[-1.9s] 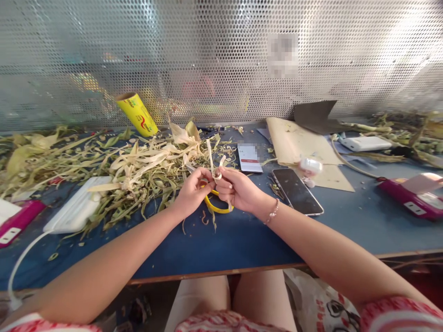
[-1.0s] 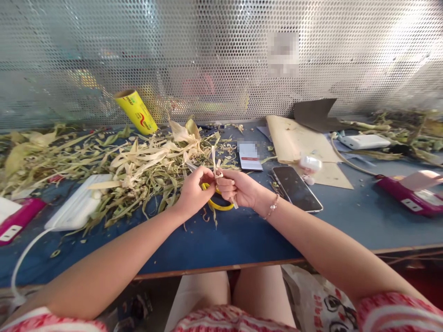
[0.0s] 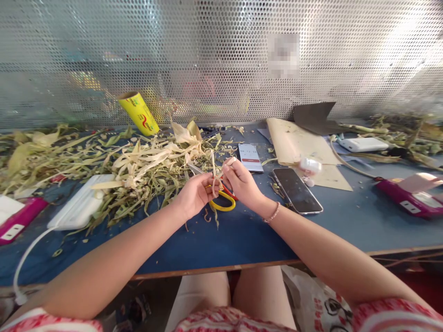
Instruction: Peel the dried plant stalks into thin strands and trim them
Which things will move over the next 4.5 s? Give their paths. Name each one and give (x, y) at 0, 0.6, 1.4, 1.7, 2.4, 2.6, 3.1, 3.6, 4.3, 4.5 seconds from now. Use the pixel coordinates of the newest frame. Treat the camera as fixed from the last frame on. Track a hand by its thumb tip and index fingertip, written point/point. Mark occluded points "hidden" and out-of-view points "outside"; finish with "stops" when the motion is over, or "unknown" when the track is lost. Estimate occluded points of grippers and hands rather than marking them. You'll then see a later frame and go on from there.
pale dried husk strip: (215, 180) (211, 179) (219, 174) (224, 177) (225, 181) (224, 179) (223, 183) (215, 176) (218, 172) (218, 173)
left hand: (215, 175)/(213, 178) (210, 167)/(203, 178) (213, 171)/(214, 171) (219, 178)/(220, 177) (218, 178)/(221, 181) (222, 184)/(222, 190) (225, 187)/(218, 194) (213, 172)/(212, 179) (222, 184)/(219, 181) (219, 182)/(218, 182)
right hand: (220, 167)/(229, 175) (217, 172)/(223, 181) (227, 159)/(237, 168) (225, 162)/(235, 170) (224, 164)/(234, 172) (221, 164)/(232, 172) (223, 164)/(225, 170) (223, 185)/(212, 185) (217, 176)/(220, 174) (214, 173)/(222, 176)

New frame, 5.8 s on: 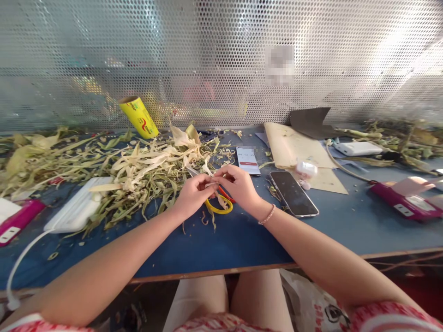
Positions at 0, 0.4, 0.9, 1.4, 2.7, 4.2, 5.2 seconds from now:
left hand: (219, 186)/(217, 186) (210, 174)/(212, 184) (217, 184)/(215, 193) (210, 178)/(210, 178) (213, 177)/(210, 177) (214, 177)/(210, 175) (215, 181)/(210, 178)
right hand: (215, 178)/(214, 179) (215, 175)/(211, 177) (218, 170)/(212, 175) (219, 169)/(222, 186) (215, 176)/(221, 178) (213, 173)/(218, 179) (212, 176)/(215, 180)

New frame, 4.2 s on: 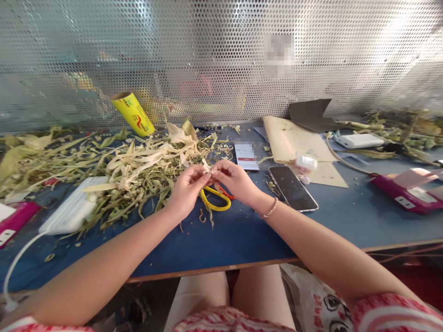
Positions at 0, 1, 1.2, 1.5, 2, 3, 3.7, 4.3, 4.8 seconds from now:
pale dried husk strip: (209, 172) (207, 174) (205, 175) (205, 178) (208, 177) (206, 174) (199, 175) (207, 175) (205, 171)
left hand: (211, 175)/(207, 172) (212, 178)/(207, 175) (210, 178)/(205, 172) (212, 182)/(208, 172) (217, 187)/(212, 177) (205, 171)/(204, 177) (187, 163)/(187, 168) (194, 168)/(195, 174) (186, 161)/(186, 168)
right hand: (209, 170)/(214, 176) (208, 173)/(212, 177) (208, 174)/(211, 178) (209, 177)/(209, 179) (215, 175)/(210, 175) (209, 178)/(207, 167) (210, 172)/(214, 168) (215, 166)/(219, 174) (220, 162)/(221, 168)

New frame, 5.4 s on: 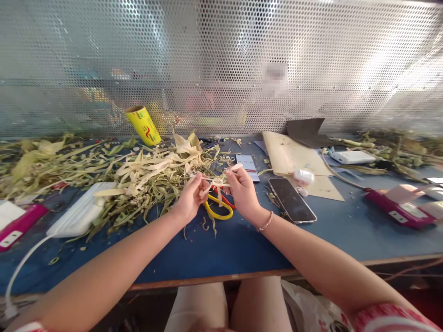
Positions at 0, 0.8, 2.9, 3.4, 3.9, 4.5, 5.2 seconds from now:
left hand: (203, 172)/(207, 181) (211, 184)/(213, 192) unknown
right hand: (227, 171)/(228, 176) (217, 179)/(222, 188) (222, 172)/(230, 179) (219, 184)/(226, 187) (222, 182)/(230, 185) (224, 174)/(234, 178) (222, 174)/(231, 179)

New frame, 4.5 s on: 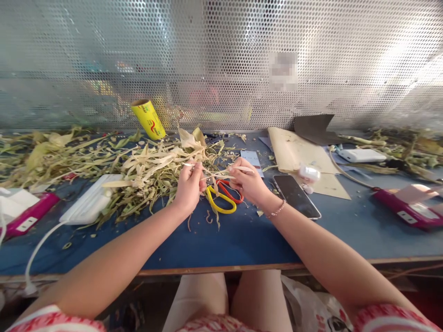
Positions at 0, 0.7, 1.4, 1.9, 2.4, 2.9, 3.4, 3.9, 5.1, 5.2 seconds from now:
left hand: (204, 161)/(200, 170) (217, 174)/(216, 170) (210, 169)/(205, 178) (213, 171)/(210, 177) (216, 174)/(214, 181) (215, 174)/(211, 182) (215, 174)/(210, 179) (222, 183)/(220, 182) (217, 176)/(214, 181) (218, 177)/(214, 183)
right hand: (229, 168)/(238, 173) (227, 168)/(235, 174) (220, 179)/(224, 179) (224, 172)/(228, 170) (225, 170)/(224, 178) (219, 182)/(219, 173) (218, 183)/(213, 180) (220, 175)/(229, 187) (226, 168)/(222, 171) (227, 167)/(222, 172)

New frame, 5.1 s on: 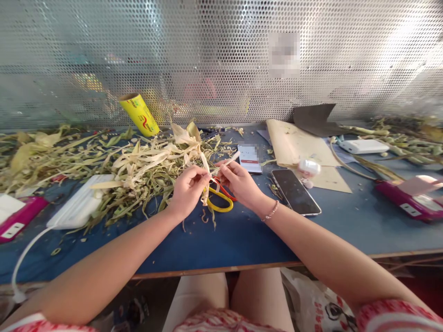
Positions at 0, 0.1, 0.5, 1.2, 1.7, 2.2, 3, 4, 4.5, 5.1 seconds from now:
left hand: (211, 175)/(208, 180) (212, 175)/(208, 181) (216, 181)/(210, 185) (218, 184)/(212, 188) (209, 174)/(206, 185) (213, 183)/(214, 192) (215, 178)/(208, 180) (215, 179)/(210, 177) (211, 177)/(210, 173) (219, 180)/(213, 177)
right hand: (220, 165)/(217, 169) (221, 165)/(216, 169) (214, 178)/(209, 180) (212, 179)/(216, 178) (210, 179)/(216, 174) (215, 169)/(216, 182) (211, 178)/(218, 184) (213, 177)/(217, 177) (212, 177)/(221, 176) (214, 183)/(218, 176)

